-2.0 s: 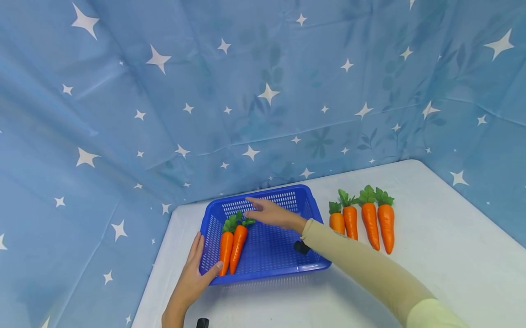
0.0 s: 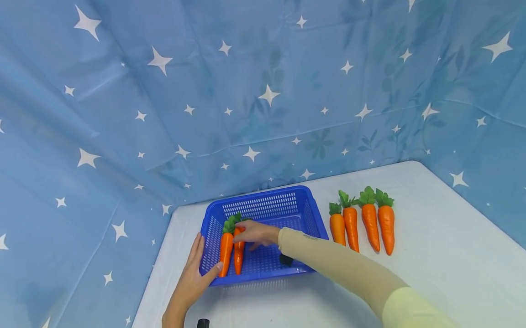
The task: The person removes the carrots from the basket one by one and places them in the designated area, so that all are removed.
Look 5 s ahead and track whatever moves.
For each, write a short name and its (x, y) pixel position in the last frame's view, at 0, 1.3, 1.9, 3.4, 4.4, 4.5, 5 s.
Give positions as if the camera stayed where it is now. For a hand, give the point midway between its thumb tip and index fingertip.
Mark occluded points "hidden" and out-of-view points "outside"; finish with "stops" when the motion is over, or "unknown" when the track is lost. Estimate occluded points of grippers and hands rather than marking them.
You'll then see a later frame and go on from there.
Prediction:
orange toy carrot with green leaves: (239, 248) (239, 249) (244, 248) (241, 240) (241, 233) (243, 232) (255, 221)
right hand: (237, 236) (236, 238) (240, 239) (238, 230) (239, 222) (240, 220) (253, 208)

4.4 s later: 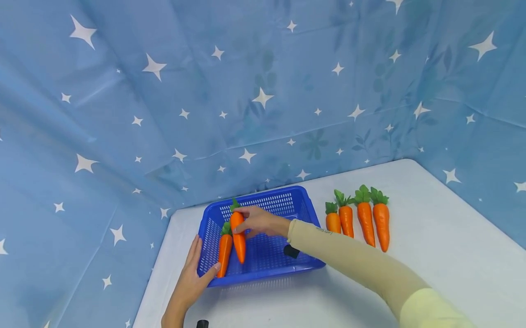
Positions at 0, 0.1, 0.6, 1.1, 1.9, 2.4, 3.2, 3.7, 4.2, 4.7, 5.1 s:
orange toy carrot with green leaves: (238, 234) (239, 232) (251, 221) (266, 210) (292, 200) (306, 199) (332, 203) (355, 204) (375, 207) (396, 213) (399, 221)
right hand: (236, 223) (237, 221) (249, 209) (265, 197) (291, 186) (307, 185) (333, 188) (357, 189) (377, 191) (397, 198) (401, 206)

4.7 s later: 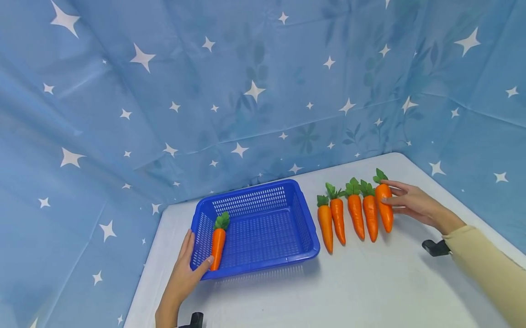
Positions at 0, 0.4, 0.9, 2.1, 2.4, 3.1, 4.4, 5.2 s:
right hand: (386, 191) (389, 198) (385, 200) (383, 190) (377, 178) (333, 161) (263, 176) (238, 199)

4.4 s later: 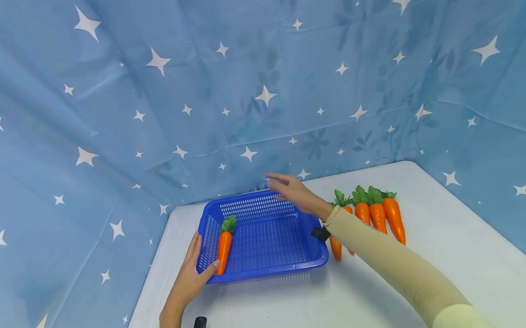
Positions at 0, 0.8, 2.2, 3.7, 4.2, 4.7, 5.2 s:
orange toy carrot with green leaves: (224, 251) (224, 251) (224, 251) (220, 250) (218, 249) (224, 244) (232, 237)
right hand: (272, 180) (246, 202) (228, 230) (218, 238) (217, 236) (222, 231) (230, 223)

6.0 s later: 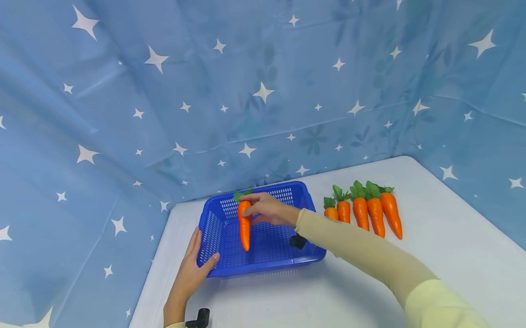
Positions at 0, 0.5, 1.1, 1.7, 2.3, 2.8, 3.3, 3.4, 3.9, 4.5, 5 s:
orange toy carrot with green leaves: (245, 222) (256, 217) (273, 204) (296, 199) (322, 199) (346, 199) (373, 200) (377, 201) (405, 202) (409, 210) (408, 213)
right hand: (244, 208) (256, 202) (272, 188) (297, 181) (325, 183) (348, 182) (373, 183) (379, 183) (406, 186) (413, 195) (411, 200)

